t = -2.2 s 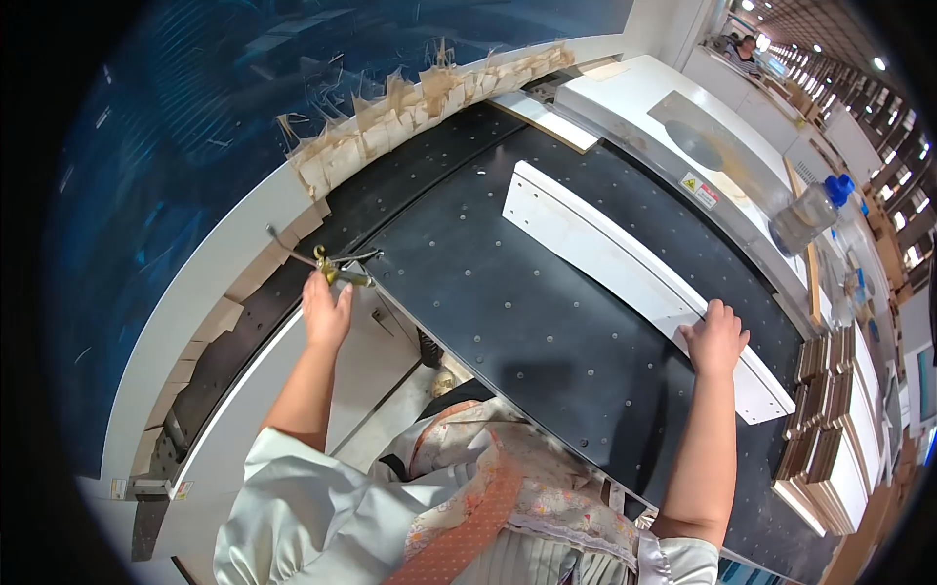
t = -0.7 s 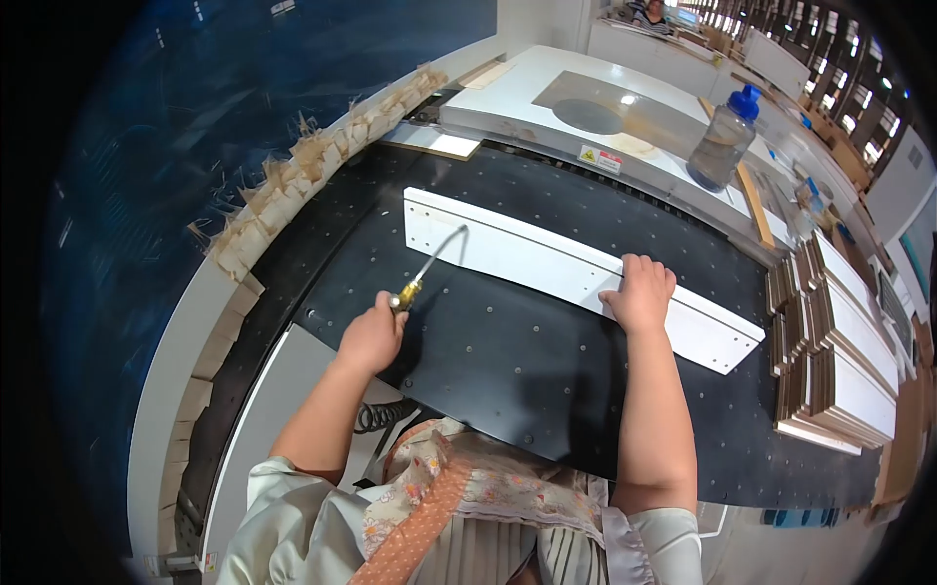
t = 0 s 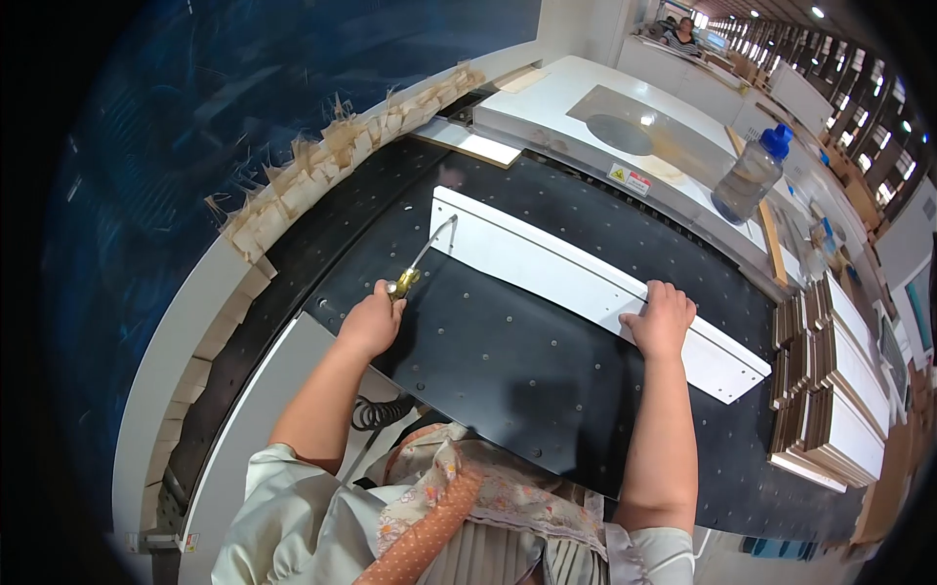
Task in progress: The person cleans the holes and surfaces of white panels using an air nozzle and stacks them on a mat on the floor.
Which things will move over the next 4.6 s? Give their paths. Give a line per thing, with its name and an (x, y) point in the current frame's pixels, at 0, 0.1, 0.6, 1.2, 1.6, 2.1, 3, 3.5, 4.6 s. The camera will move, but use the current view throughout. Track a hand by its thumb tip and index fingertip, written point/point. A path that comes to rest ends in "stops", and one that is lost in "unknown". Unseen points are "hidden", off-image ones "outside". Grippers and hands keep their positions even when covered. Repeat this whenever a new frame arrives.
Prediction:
brass air blow gun: (409, 282) (405, 280) (391, 274) (395, 276) (412, 277) (519, 323) (404, 296) (391, 296) (454, 366)
white tapered panel with drilled holes: (597, 287) (596, 285) (596, 284) (596, 285) (596, 283) (599, 286) (596, 282) (594, 282) (558, 284)
right hand: (628, 320)/(649, 292) (627, 319)/(649, 292) (627, 319)/(650, 289) (627, 320)/(649, 291) (628, 317)/(650, 289) (628, 317)/(649, 289) (629, 316)/(649, 285) (627, 315)/(650, 284) (587, 303)/(592, 289)

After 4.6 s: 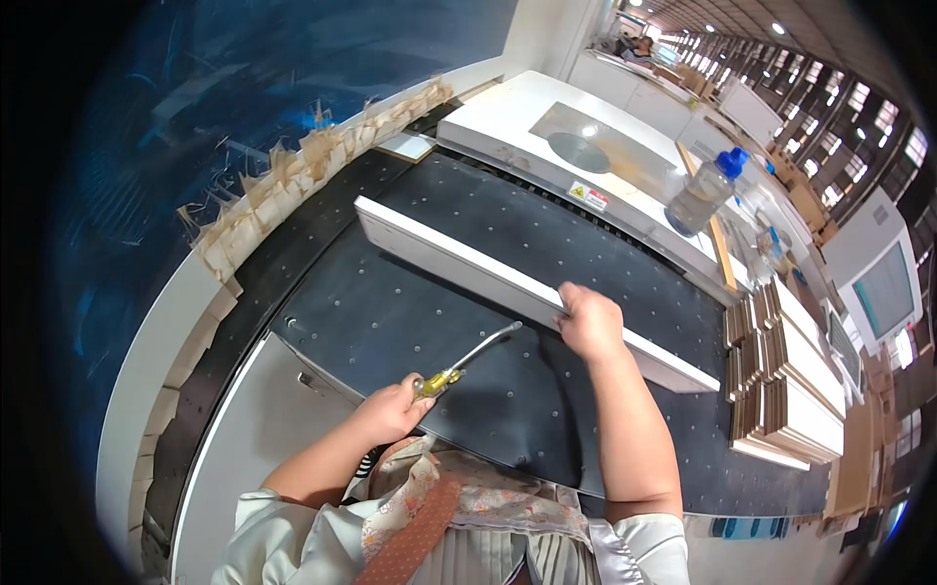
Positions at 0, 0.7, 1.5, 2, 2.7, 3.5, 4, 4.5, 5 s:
brass air blow gun: (438, 383) (454, 371) (407, 366) (403, 359) (410, 353) (426, 356) (434, 327) (428, 333) (414, 326)
white tapered panel with drilled holes: (534, 300) (670, 314) (611, 352) (611, 353) (614, 355) hidden hidden hidden (620, 355)
left hand: (432, 402)/(420, 389) (444, 389)/(431, 376) (400, 386)/(382, 371) (393, 379)/(375, 366) (401, 374)/(384, 360) (415, 376)/(399, 361) (424, 349)/(407, 336) (419, 353)/(403, 340) (406, 346)/(388, 336)
right hand: (562, 317)/(568, 304) (676, 335)/(684, 314) (655, 373)/(650, 359) stops

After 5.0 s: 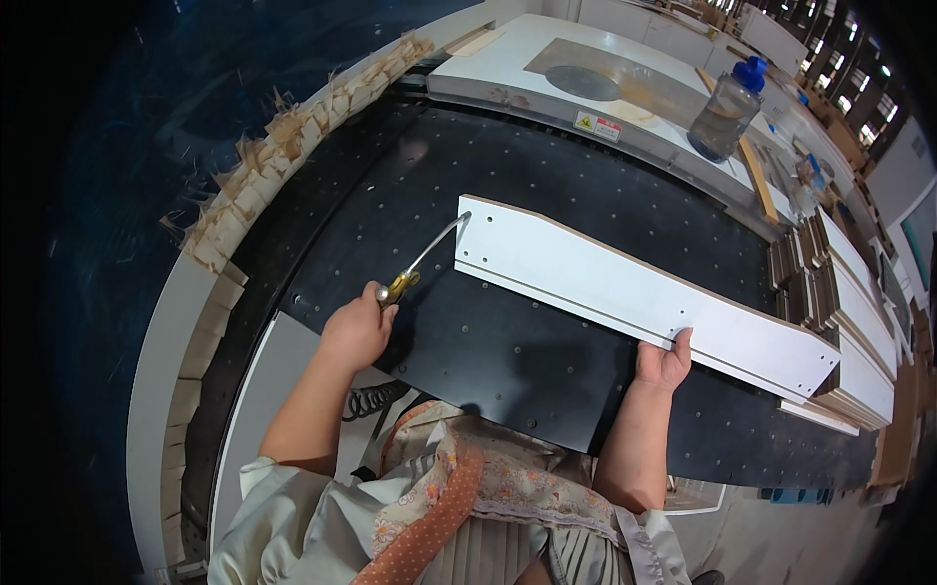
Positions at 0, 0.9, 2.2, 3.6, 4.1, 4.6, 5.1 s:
brass air blow gun: (400, 285) (416, 290) (433, 315) (433, 316) (306, 271) (268, 291) (268, 310)
white tapered panel with drilled holes: (644, 300) (647, 298) (659, 304) (651, 299) (663, 308) (706, 282) (778, 264)
left hand: (392, 307)/(375, 298) (409, 313)/(391, 302) (417, 333)/(401, 318) (417, 336)/(404, 320) (317, 293)/(308, 282) (283, 300)/(275, 292) (330, 371)/(321, 360)
right hand: (688, 325)/(685, 305) (687, 325)/(685, 306) (691, 325)/(686, 308) (693, 324)/(687, 308) (718, 347)/(711, 325) (771, 338)/(764, 310) (867, 306)/(855, 278)

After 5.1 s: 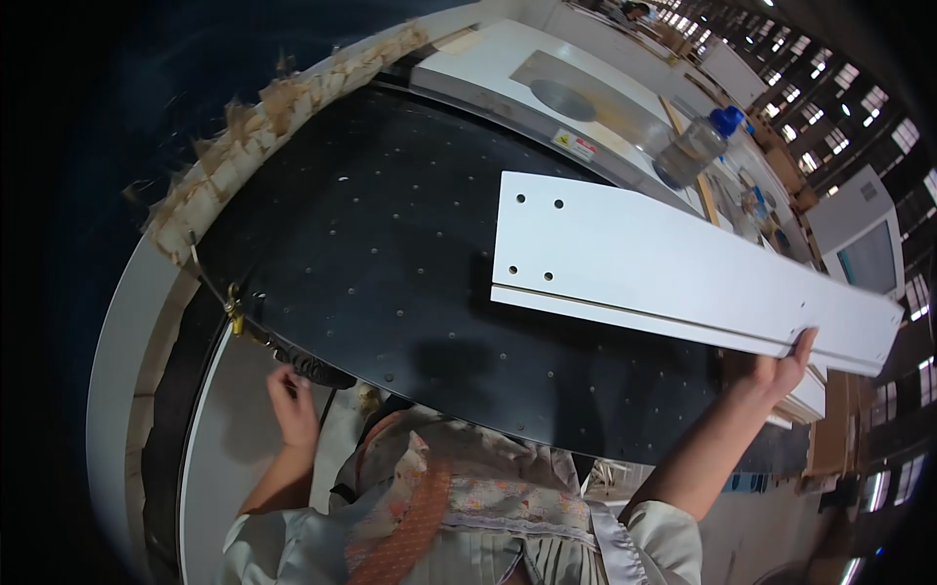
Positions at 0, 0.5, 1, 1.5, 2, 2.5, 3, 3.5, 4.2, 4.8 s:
white tapered panel with drilled holes: (739, 290) (806, 294) (770, 315) (785, 293) (844, 387) outside outside outside outside outside
left hand: (302, 380)/(292, 369) (454, 376)/(463, 346) (455, 381)/(468, 358) (459, 384)/(468, 360) (503, 402)/(524, 380) (581, 496)/(593, 503) (541, 418)/(541, 405) (533, 362)/(533, 356) (527, 354)/(527, 346) (522, 352)/(523, 343)
right hand: (812, 326)/(801, 303) (866, 287)/(862, 272) (744, 339)/(756, 327) (731, 341)/(737, 331) (846, 424)/(847, 410) outside outside outside outside outside

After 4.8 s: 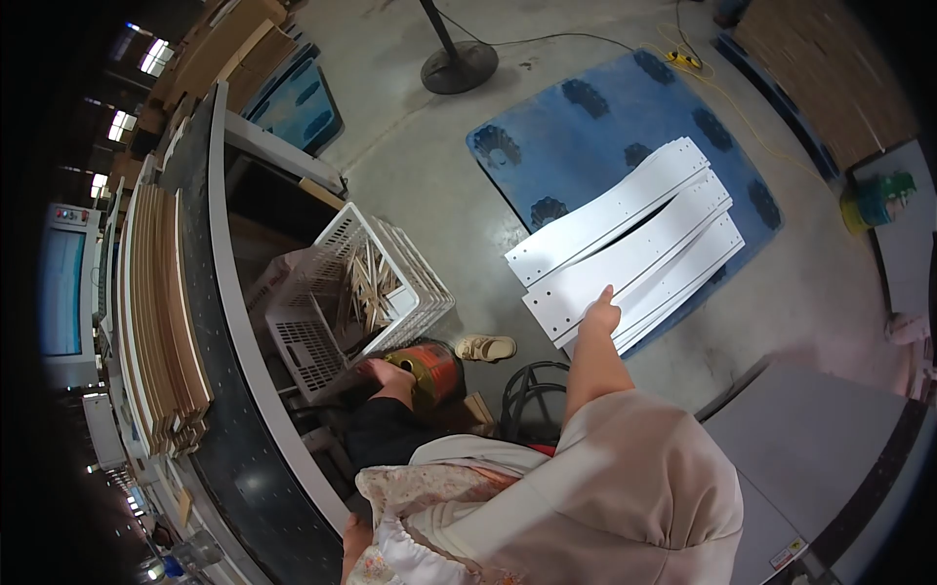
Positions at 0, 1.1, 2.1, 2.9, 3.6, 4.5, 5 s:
white tapered panel with drilled holes: (637, 256) (618, 223) (592, 217) (592, 217) hidden hidden hidden
white grooved rectangular panel: (126, 322) (126, 322) (126, 322) (126, 322) (126, 322) (142, 379) (235, 554)
left hand: (369, 531)/(366, 535) (367, 535)/(364, 536) (381, 548)/(377, 550) (378, 530)/(376, 527) outside outside outside
right hand: (610, 288)/(600, 310) (605, 252)/(603, 274) (523, 325)/(530, 307) (454, 408)/(464, 402) (182, 431)/(159, 423) (181, 455)/(172, 456) outside

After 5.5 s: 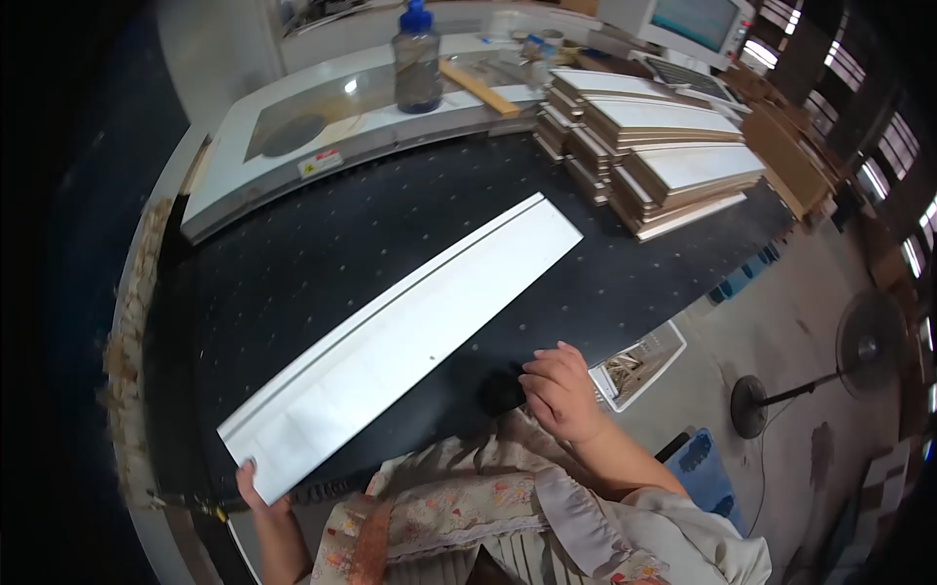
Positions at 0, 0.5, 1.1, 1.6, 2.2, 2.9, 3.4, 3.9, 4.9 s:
white grooved rectangular panel: (406, 344) (341, 319) (349, 313) (327, 312) (334, 302) (336, 283) (326, 288) (306, 299) (305, 302)
left hand: (245, 464)/(253, 431) (297, 387)/(276, 359) (367, 354)/(342, 296) (354, 337)/(333, 292) (357, 336)/(340, 288) (460, 345)/(448, 349) stops
right hand: (529, 396)/(522, 381) (503, 407)/(493, 395) (498, 399)/(491, 386) (379, 334)/(378, 333) (357, 299)/(346, 301) (353, 298)/(339, 306) stops

